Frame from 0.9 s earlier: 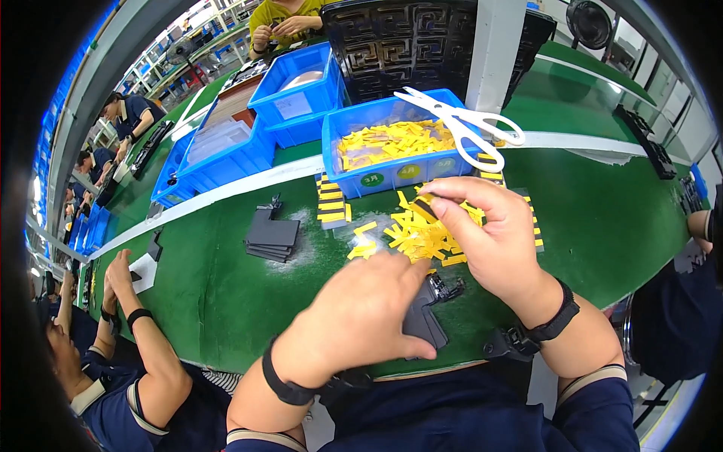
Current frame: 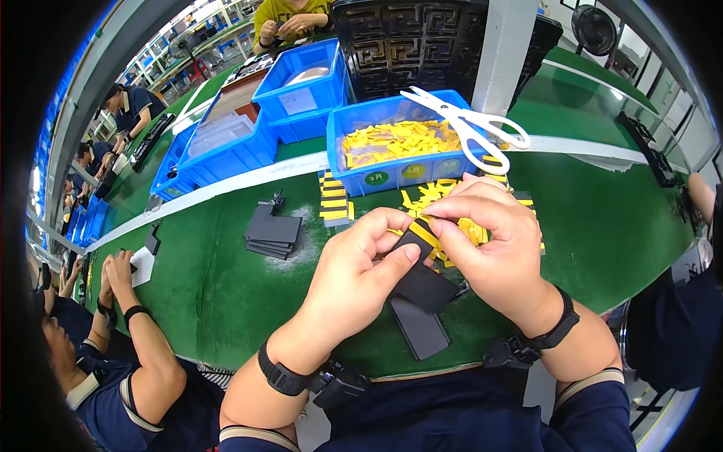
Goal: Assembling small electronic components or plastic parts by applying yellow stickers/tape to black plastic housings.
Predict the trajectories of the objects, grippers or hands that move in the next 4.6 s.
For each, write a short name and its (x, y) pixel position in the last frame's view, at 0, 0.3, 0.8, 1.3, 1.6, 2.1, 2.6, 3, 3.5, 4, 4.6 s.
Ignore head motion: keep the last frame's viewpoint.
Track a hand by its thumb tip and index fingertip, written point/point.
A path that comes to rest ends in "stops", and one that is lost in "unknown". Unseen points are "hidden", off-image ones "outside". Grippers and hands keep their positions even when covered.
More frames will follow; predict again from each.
black L-shaped plastic housing: (423, 279) (429, 284) (420, 276) (421, 264) (424, 262) (422, 257) (420, 260) (420, 260) (280, 227) (273, 230) (273, 230)
black L-shaped plastic housing: (419, 327) (419, 327) (419, 327) (419, 327) (419, 327) (419, 327) (419, 327) (419, 327) (419, 327) (419, 327) (432, 318)
yellow-backed black adhesive strip: (426, 227) (423, 231) (410, 227) (411, 216) (412, 215) (414, 216) (407, 215) (409, 214) hidden hidden hidden
yellow-backed black adhesive strip: hidden hidden hidden hidden hidden hidden (436, 202) (435, 207) (444, 194) (410, 223) (427, 213)
left hand: (415, 250)/(416, 226) (420, 255)/(419, 232) (405, 240)/(401, 223) (408, 237)/(399, 209) (410, 239)/(407, 201) (413, 243)/(400, 210) (407, 237)/(404, 211) (406, 235)/(403, 209) (254, 191)/(246, 178) (396, 227)/(396, 215) (438, 338)/(435, 273)
right hand: (439, 223)/(437, 211) (431, 231)/(432, 217) (445, 228)/(443, 219) (436, 233)/(437, 224) (449, 220)/(451, 209) (436, 229)/(442, 217) (450, 198)/(444, 181) (444, 202)/(435, 197) (449, 208)/(435, 163) (426, 226)/(427, 218) (437, 211)/(435, 204)

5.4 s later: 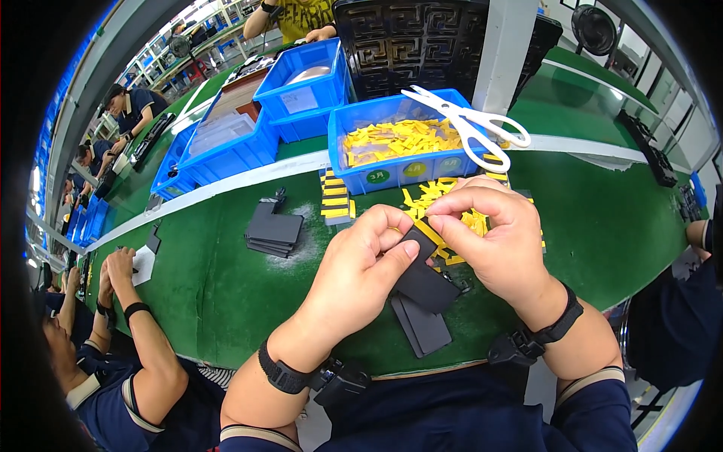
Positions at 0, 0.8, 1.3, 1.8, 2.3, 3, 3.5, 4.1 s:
black L-shaped plastic housing: (423, 280) (421, 266) (414, 261) (421, 256) (424, 257) (412, 246) (425, 257) (375, 233)
yellow-backed black adhesive strip: (427, 228) (413, 215) (406, 210) (408, 207) (411, 208) (398, 204) (408, 210) (361, 189)
left hand: (412, 246)/(411, 231) (406, 236)/(400, 217) (404, 228)/(396, 208) (406, 231)/(405, 204) (406, 231)/(405, 204) (397, 228)/(389, 201) (406, 231)/(405, 206) (350, 203)/(352, 183)
right hand: (439, 220)/(438, 212) (438, 224)/(442, 215) (431, 236)/(431, 233) (453, 209)/(455, 203) (445, 209)/(446, 202) (449, 209)/(450, 195) (445, 197)/(439, 182) (448, 196)/(435, 188)

